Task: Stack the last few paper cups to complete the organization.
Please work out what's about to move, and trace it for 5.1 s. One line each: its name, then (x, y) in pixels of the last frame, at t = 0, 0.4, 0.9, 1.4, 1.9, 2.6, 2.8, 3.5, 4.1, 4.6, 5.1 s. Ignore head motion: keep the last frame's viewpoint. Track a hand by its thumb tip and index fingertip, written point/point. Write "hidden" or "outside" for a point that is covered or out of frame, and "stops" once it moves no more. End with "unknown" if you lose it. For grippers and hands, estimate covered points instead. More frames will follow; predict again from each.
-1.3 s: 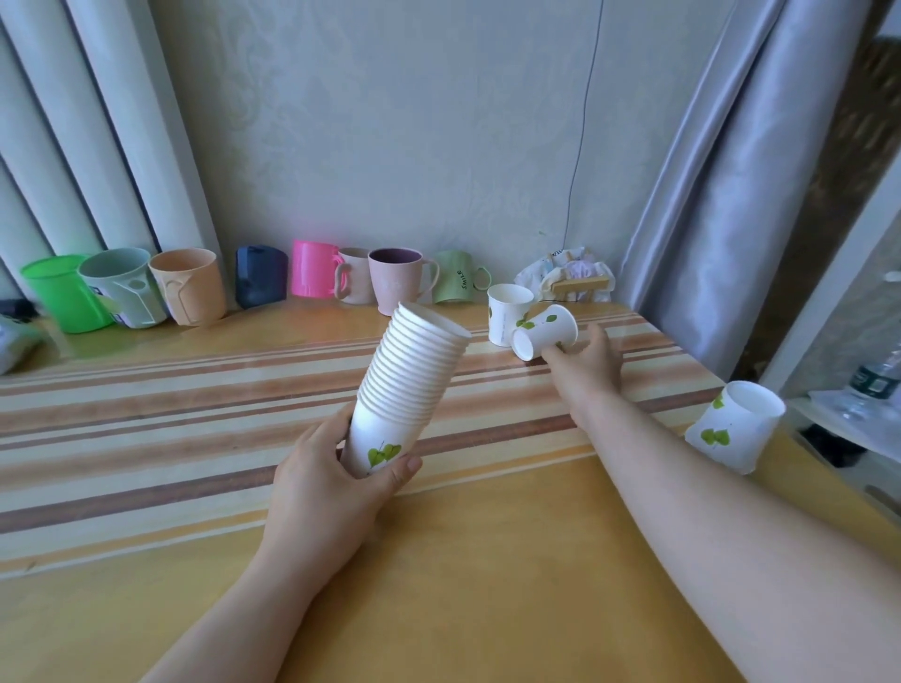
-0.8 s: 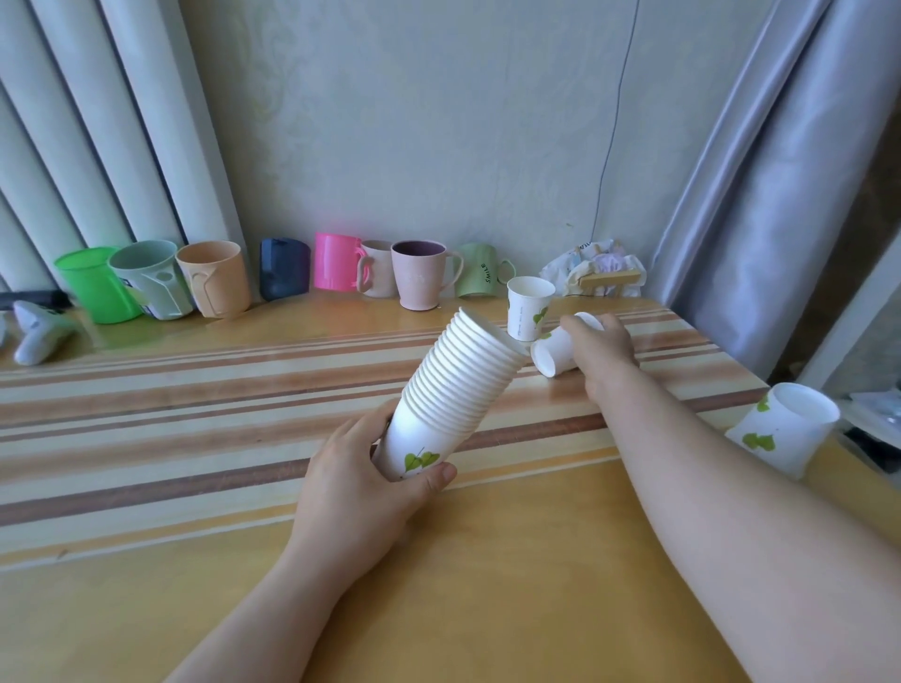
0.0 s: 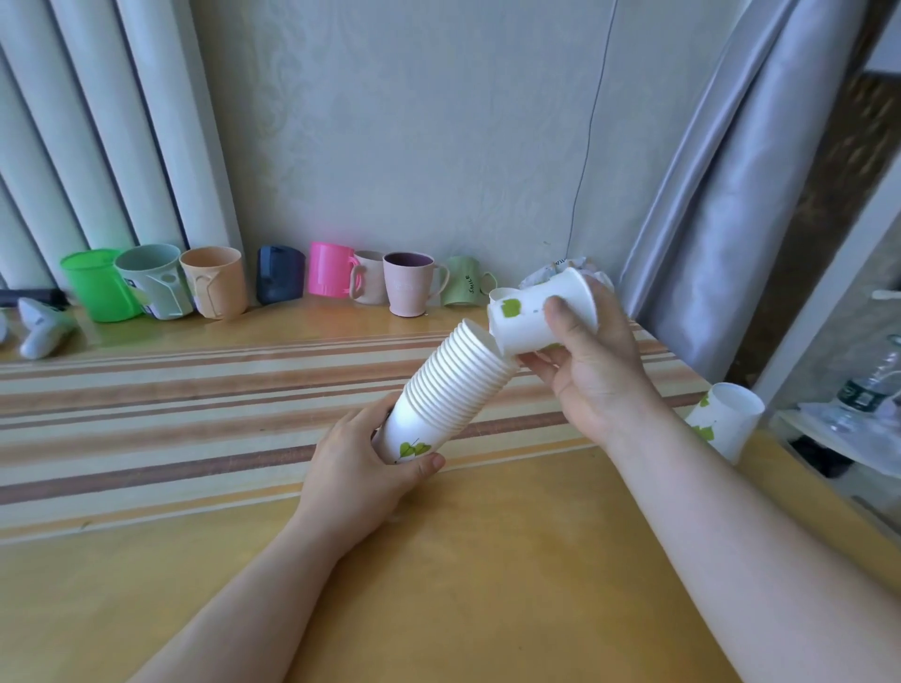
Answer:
white paper cup with leaf print: (541, 314) (497, 317) hidden hidden hidden hidden hidden hidden hidden hidden hidden
white paper cup with leaf print: (501, 294) (501, 294) (501, 294) (509, 322) (618, 357) (543, 353) (517, 365) hidden hidden hidden hidden
white paper cup with leaf print: (724, 420) (724, 420) (724, 420) (724, 420) (724, 420) (724, 420) (724, 420) (707, 424) (593, 432) (595, 293) (483, 324)
left hand: (441, 457)/(416, 396) (441, 453)/(414, 399) (439, 454)/(414, 402) (439, 449)/(410, 398) (441, 463)/(415, 405) (441, 461)/(412, 395) (441, 461)/(411, 396) (445, 461)/(417, 427) stops
right hand: (536, 305)/(554, 281) (490, 342)/(519, 296) (506, 325)/(552, 295) (486, 338)/(524, 307) (619, 320)/(599, 331) (512, 355)/(534, 325) (516, 390)/(553, 336) (689, 430)/(721, 389) (598, 469)/(590, 404) (596, 289)/(590, 282) (463, 358)/(493, 319)

